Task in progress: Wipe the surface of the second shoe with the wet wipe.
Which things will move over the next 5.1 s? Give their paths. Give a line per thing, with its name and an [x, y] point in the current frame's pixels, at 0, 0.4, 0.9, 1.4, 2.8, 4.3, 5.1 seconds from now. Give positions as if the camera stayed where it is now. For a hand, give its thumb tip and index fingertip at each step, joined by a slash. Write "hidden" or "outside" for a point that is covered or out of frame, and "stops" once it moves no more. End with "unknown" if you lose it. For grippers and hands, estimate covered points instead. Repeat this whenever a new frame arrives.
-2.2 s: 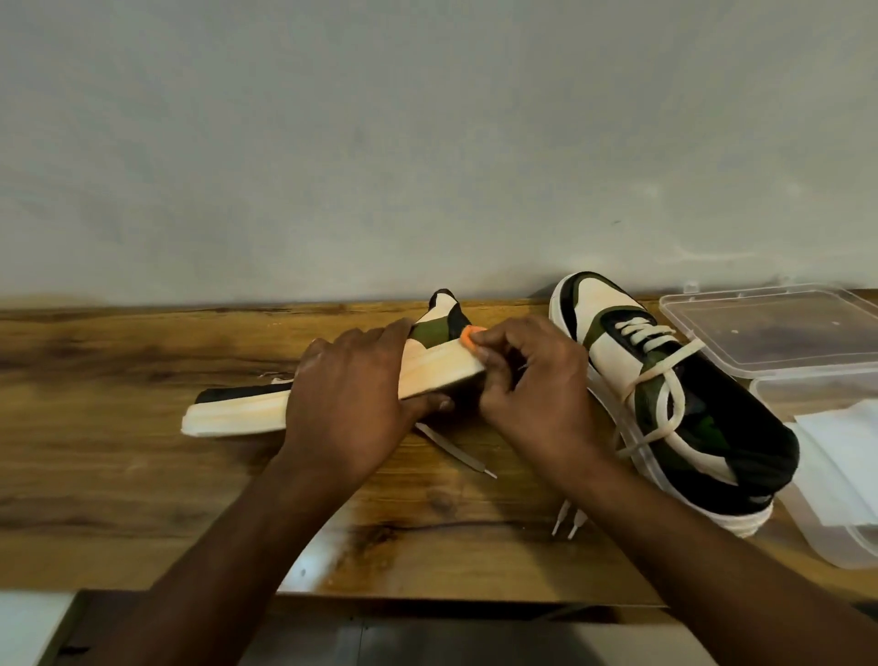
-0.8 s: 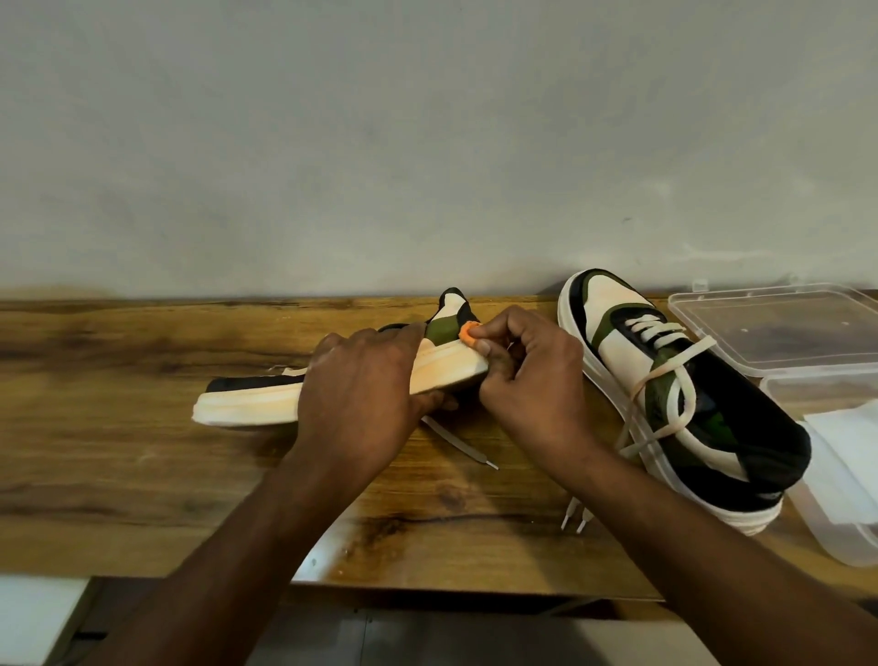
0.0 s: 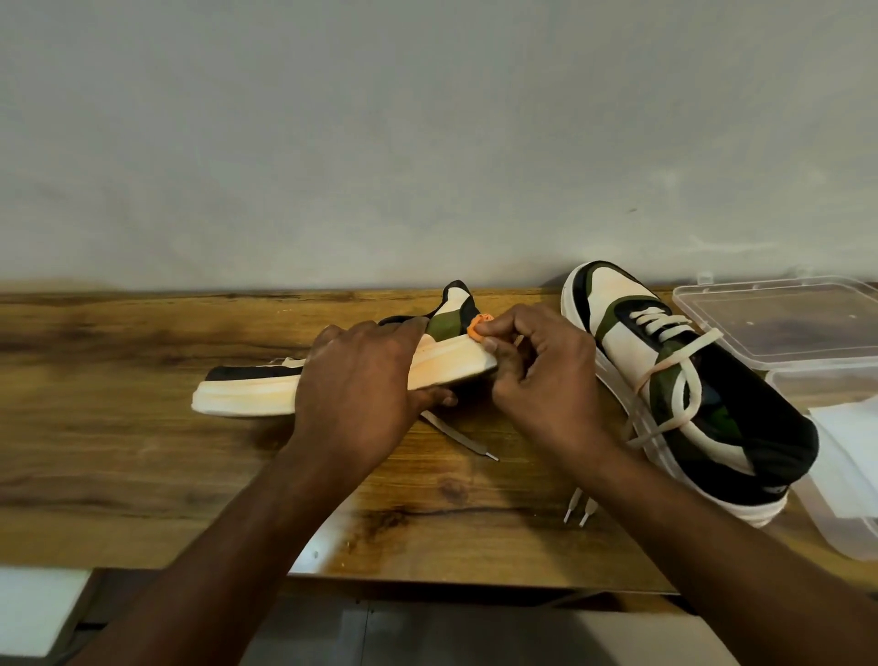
green, black and cream sneaker: [368, 364] [370, 363] [368, 361] [369, 363] [361, 337] [387, 347] [411, 373]
small orange wet wipe: [480, 327] [484, 320] [492, 319] [494, 329] [448, 323] [471, 318] [495, 289]
left hand: [466, 382]/[431, 309] [461, 385]/[435, 311] [461, 386]/[433, 312] [450, 401]/[425, 328] [388, 387]/[362, 309] [404, 390]/[387, 312] [439, 412]/[435, 349]
right hand: [498, 345]/[483, 333] [497, 334]/[485, 325] [503, 327]/[494, 319] [503, 336]/[497, 327] [469, 343]/[463, 327] [483, 327]/[477, 314] [505, 307]/[501, 296]

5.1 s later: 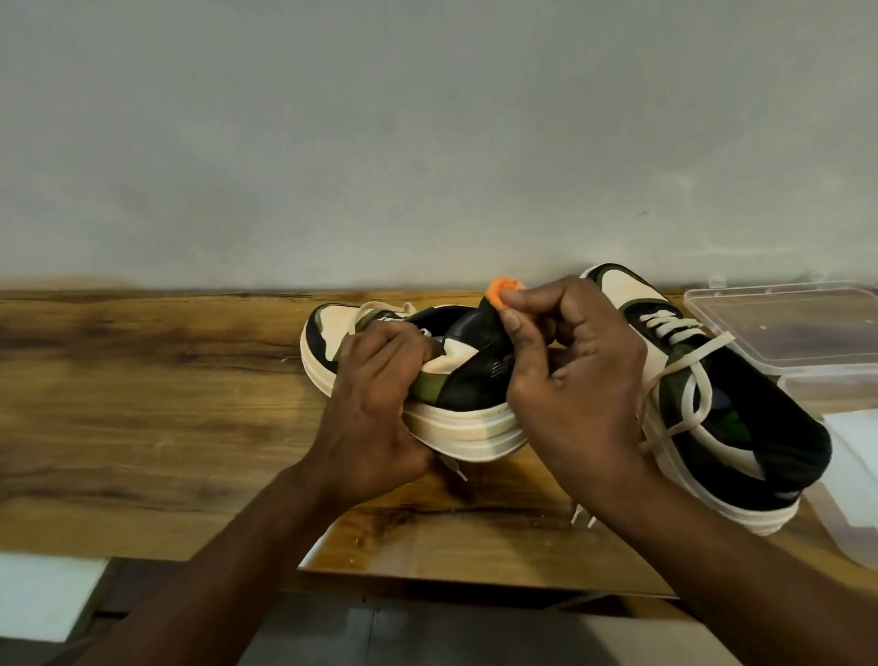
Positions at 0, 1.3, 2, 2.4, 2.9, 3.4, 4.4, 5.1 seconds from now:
green, black and cream sneaker: [418, 375] [380, 367] [360, 366] [393, 354] [403, 358] [408, 366] [492, 378] [526, 379]
small orange wet wipe: [503, 293] [411, 385] [437, 384] [428, 370] [415, 395] [408, 406] hidden [562, 302]
left hand: [446, 414]/[443, 351] [453, 467]/[442, 396] [391, 379]/[386, 380] [354, 355]/[368, 338] [365, 366]/[381, 351] [368, 387]/[383, 380] [528, 445]/[531, 423] [582, 444]/[553, 405]
right hand: [513, 311]/[509, 300] [431, 402]/[422, 387] [450, 400]/[445, 390] [440, 384]/[439, 368] [444, 413]/[431, 396] [431, 419]/[425, 406] [533, 382]/[544, 377] [573, 315]/[562, 306]

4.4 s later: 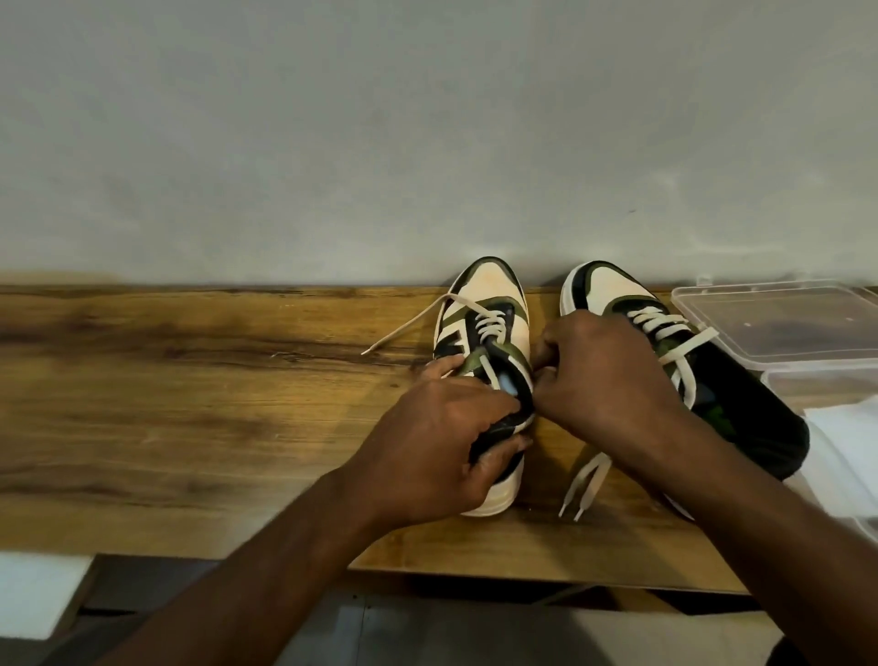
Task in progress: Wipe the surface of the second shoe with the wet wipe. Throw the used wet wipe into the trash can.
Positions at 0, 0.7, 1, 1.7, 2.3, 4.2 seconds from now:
green, black and cream sneaker: [483, 373] [516, 374] [502, 374] stops
small orange wet wipe: hidden [552, 297] [488, 294] [23, 307] outside hidden
left hand: [518, 439]/[521, 417] [570, 437]/[543, 399] [473, 305]/[460, 281] [21, 331]/[27, 307] outside outside
right hand: [523, 377]/[534, 372] [563, 310]/[553, 300] [504, 303]/[503, 288] [46, 316]/[32, 302] outside outside

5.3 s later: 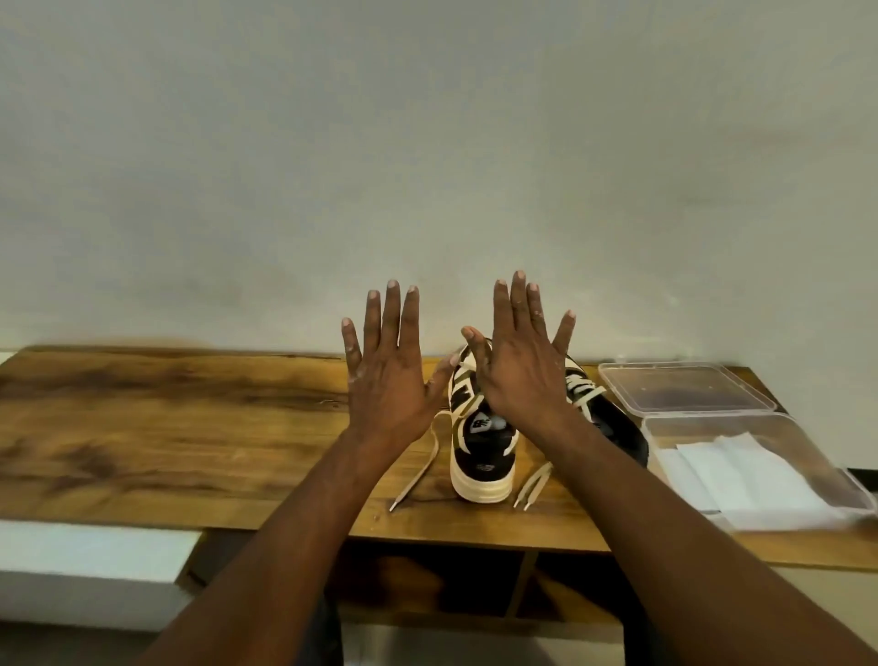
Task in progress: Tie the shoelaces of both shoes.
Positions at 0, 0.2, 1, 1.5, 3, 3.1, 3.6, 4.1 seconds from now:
green, black and cream sneaker: [480, 419] [480, 419] [483, 416] [474, 414] [463, 426] [469, 427] stops
left hand: [454, 352]/[408, 290] [470, 371]/[438, 327] [484, 400]/[477, 397] [447, 362]/[447, 377] [458, 404]/[458, 399] [463, 403]/[462, 401] [469, 382]/[467, 380] [466, 374]/[467, 369]
right hand: [471, 326]/[506, 281] [499, 344]/[523, 309] [484, 373]/[494, 377] [498, 365]/[497, 373] [466, 396]/[469, 394] [472, 395]/[473, 393] [478, 381]/[479, 377] [478, 371]/[480, 366]

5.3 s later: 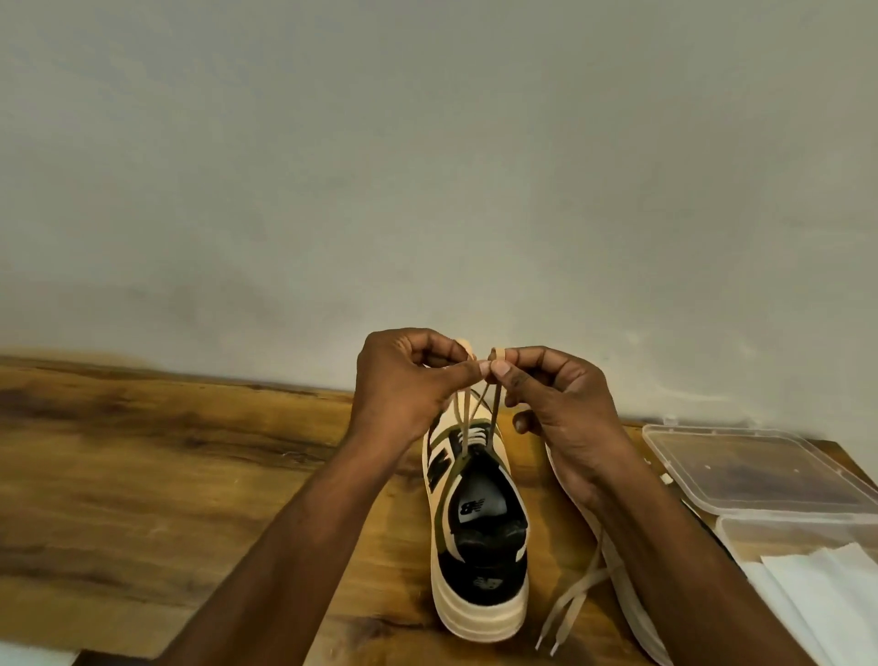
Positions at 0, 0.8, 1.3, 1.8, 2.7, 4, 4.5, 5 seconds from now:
green, black and cream sneaker: [475, 497] [457, 482] [457, 467] [458, 445] [454, 457] [457, 455] [452, 455] [451, 459]
left hand: [488, 361]/[468, 361] [478, 321]/[463, 309] [479, 277]/[468, 261] [475, 239]/[468, 213] [465, 186]/[469, 163] [471, 244]/[469, 227] [462, 245]/[462, 232] [457, 246]/[464, 235]
right hand: [502, 366]/[498, 361] [503, 320]/[487, 320] [491, 287]/[480, 280] [518, 258]/[504, 245] [527, 202]/[507, 203] [494, 251]/[498, 227] [494, 260]/[489, 239] [488, 263]/[493, 238]

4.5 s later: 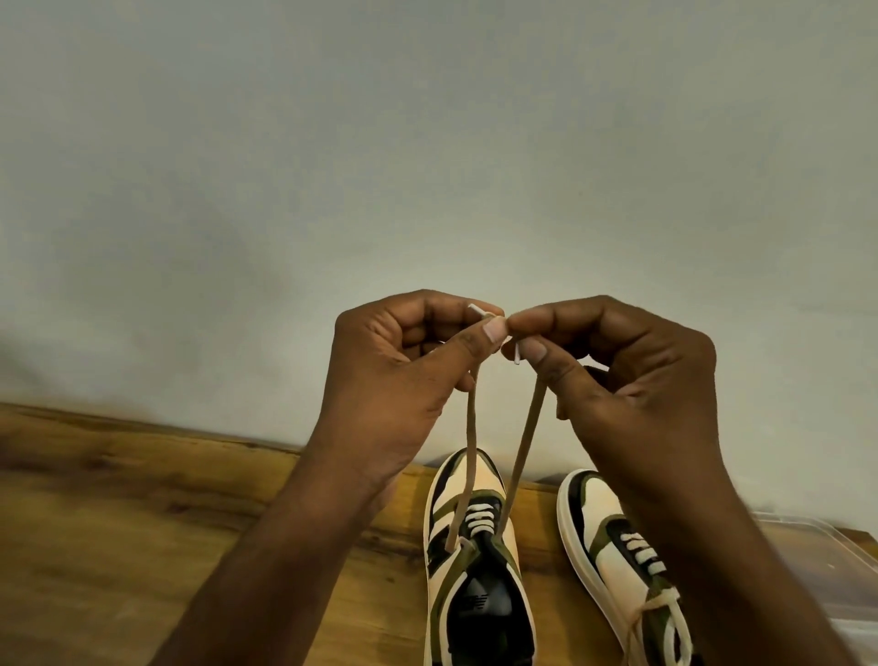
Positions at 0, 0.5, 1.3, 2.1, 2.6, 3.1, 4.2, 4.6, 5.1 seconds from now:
green, black and cream sneaker: [479, 566] [477, 570] [478, 578] [480, 601] [481, 596] [478, 598] [478, 587] [478, 588] [480, 595]
left hand: [493, 330]/[493, 316] [486, 329]/[494, 318] [457, 322]/[464, 324] [427, 337]/[439, 337] [403, 350]/[407, 351] [387, 382]/[379, 390] [270, 476]/[257, 474] [318, 500]/[308, 493] [462, 558]/[464, 542]
right hand: [525, 345]/[523, 326] [519, 349]/[526, 325] [598, 319]/[590, 313] [578, 341]/[584, 323] [572, 401]/[574, 390] [606, 451]/[606, 442] [701, 535]/[714, 517] [655, 538]/[673, 502] [515, 554]/[509, 543]

